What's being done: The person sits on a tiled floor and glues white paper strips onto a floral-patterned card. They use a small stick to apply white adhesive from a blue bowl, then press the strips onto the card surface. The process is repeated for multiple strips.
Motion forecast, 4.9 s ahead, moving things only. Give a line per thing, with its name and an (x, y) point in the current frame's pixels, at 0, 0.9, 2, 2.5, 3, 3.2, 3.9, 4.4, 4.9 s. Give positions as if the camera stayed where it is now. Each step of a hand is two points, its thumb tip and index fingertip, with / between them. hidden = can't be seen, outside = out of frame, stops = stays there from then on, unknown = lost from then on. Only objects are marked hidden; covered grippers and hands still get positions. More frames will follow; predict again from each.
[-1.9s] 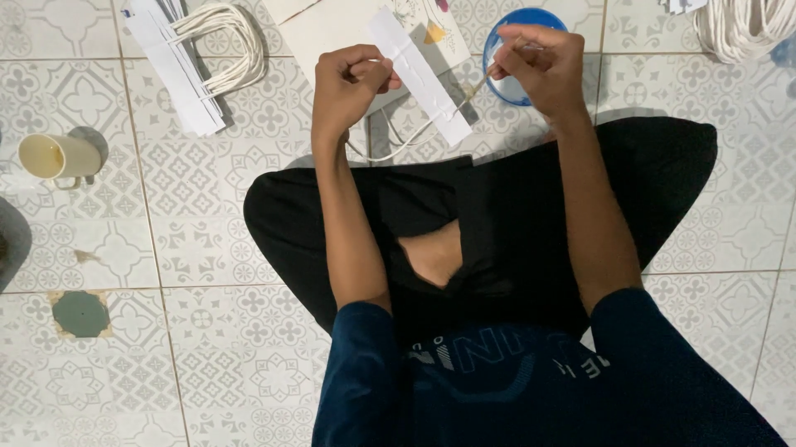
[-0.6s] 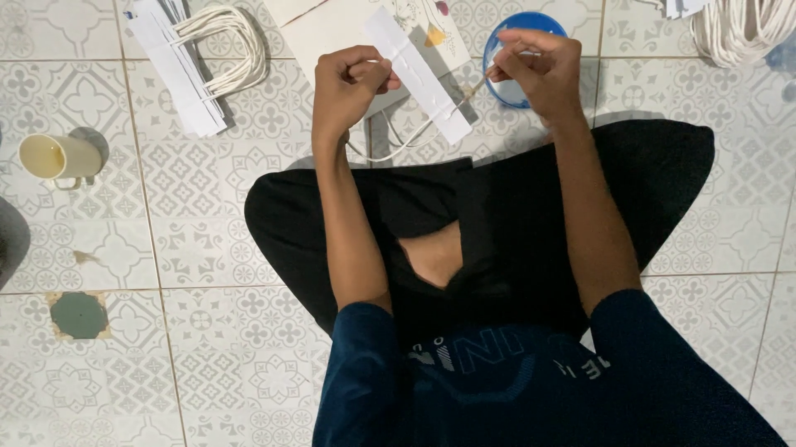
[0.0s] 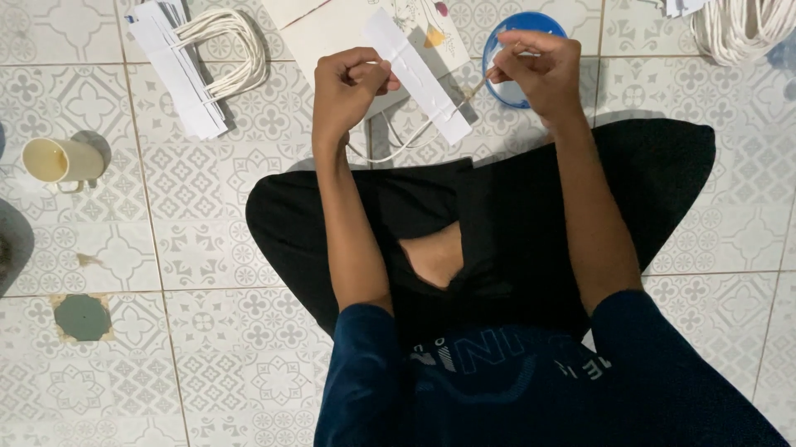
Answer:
white paper strip with cord handle: (419, 77) (427, 82) (444, 92) (439, 87) stops
left hand: (385, 66)/(389, 70) (397, 69)/(400, 70) (416, 79)/(421, 80) (408, 73)/(411, 79) (407, 73)/(411, 78) (406, 71)/(408, 76) stops
right hand: (497, 59)/(499, 38) (503, 50)/(505, 32) (509, 43)/(512, 23) (505, 49)/(507, 33) (507, 45)/(508, 27) (513, 43)/(515, 23) (515, 40)/(516, 22) (510, 43)/(511, 25) (505, 47)/(507, 29)

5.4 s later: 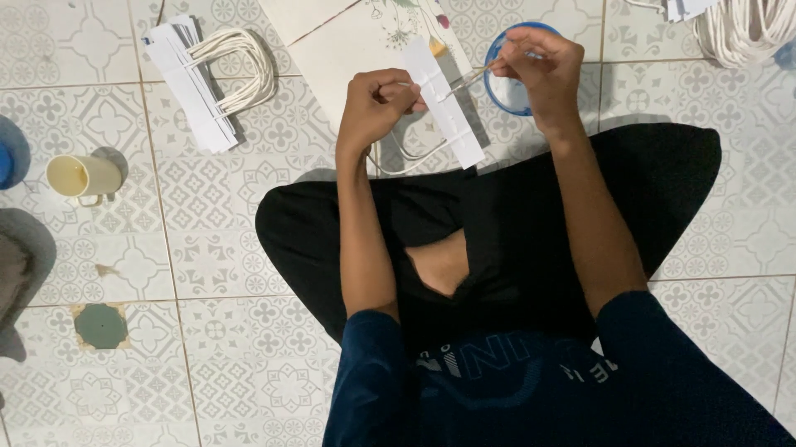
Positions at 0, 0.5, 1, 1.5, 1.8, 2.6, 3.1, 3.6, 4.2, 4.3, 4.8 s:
white paper strip with cord handle: (442, 102) (452, 108) (435, 44) (444, 14) (580, 36) (585, 19) (587, 19) (562, 38) (569, 28) stops
small glue stick: (473, 78) (486, 57) (563, 69) stops
floral paper bag: (358, 32) (358, 32) (358, 32) (358, 32) (359, 32) (328, 42) (365, 50) (378, 46) (367, 34) (367, 34) (370, 20)
left hand: (413, 93)/(418, 87) (424, 98)/(427, 88) (393, 56)/(398, 52) (407, 54)/(431, 53) (367, 107)/(330, 92) (352, 90)/(347, 84) (370, 123)/(373, 87) (379, 137)/(385, 103) (389, 133)/(397, 105) (384, 137)/(396, 109) (391, 111)/(397, 97)
right hand: (504, 49)/(505, 33) (526, 35)/(527, 18) (591, 29)/(610, 5) (510, 54)/(491, 60) (590, 8)/(577, 7) outside outside (564, 13)/(551, 9) (575, 9)/(557, 2) stops

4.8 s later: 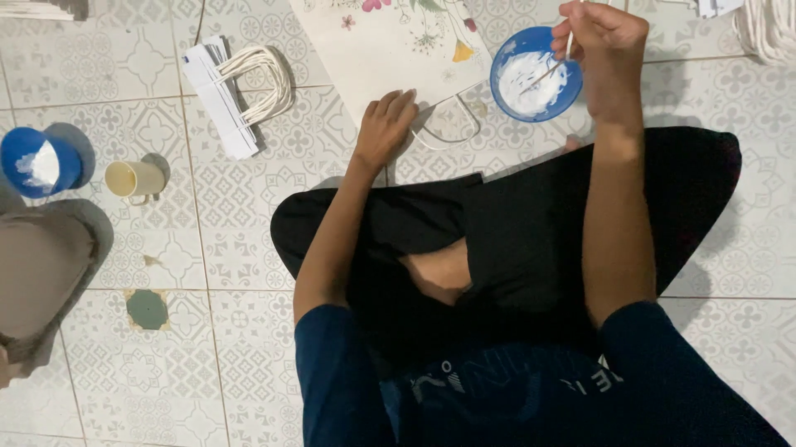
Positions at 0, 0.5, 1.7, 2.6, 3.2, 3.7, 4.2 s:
white paper strip with cord handle: (572, 32) (582, 9) (458, 98) (458, 111) (458, 106) stops
floral paper bag: (386, 35) (386, 18) (390, 52) (397, 60) (396, 63) stops
left hand: (407, 119)/(412, 106) (386, 93)/(390, 61) (410, 109)/(409, 80) (408, 118)/(419, 101) (409, 116)/(418, 105) stops
right hand: (573, 13)/(561, 7) (563, 44)/(558, 42) (446, 150)/(465, 159) (435, 153)/(447, 161) (435, 155)/(452, 165) (472, 123)/(479, 120) (477, 119)/(482, 125)

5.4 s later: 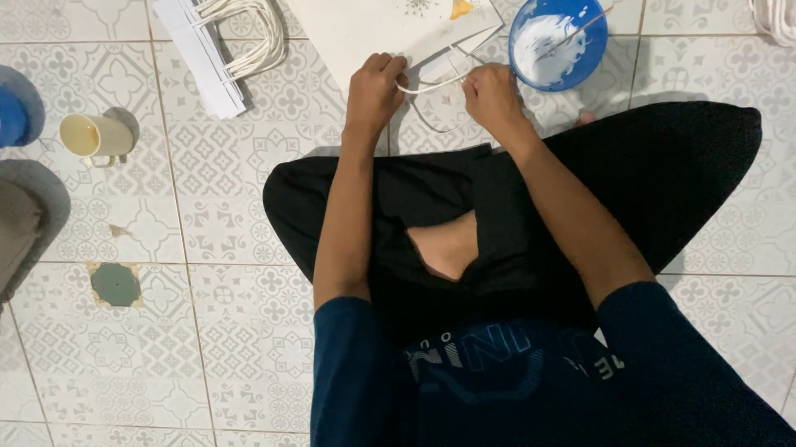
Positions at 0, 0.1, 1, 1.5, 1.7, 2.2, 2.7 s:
white paper strip with cord handle: (442, 66) (442, 66) (470, 82) hidden hidden hidden hidden
floral paper bag: (384, 20) (384, 20) (387, 17) (380, 4) stops
left hand: (396, 81)/(403, 66) (395, 83)/(403, 66) (416, 127)/(424, 116) (381, 89)/(375, 63) (377, 89)/(373, 67) (381, 96)/(377, 64) (377, 88)/(380, 64)
right hand: (469, 83)/(475, 92) (469, 83)/(477, 94) (475, 89)/(478, 75) (441, 89)/(437, 64) (406, 94)/(403, 56) (431, 73)/(444, 28) (384, 125)/(386, 87)

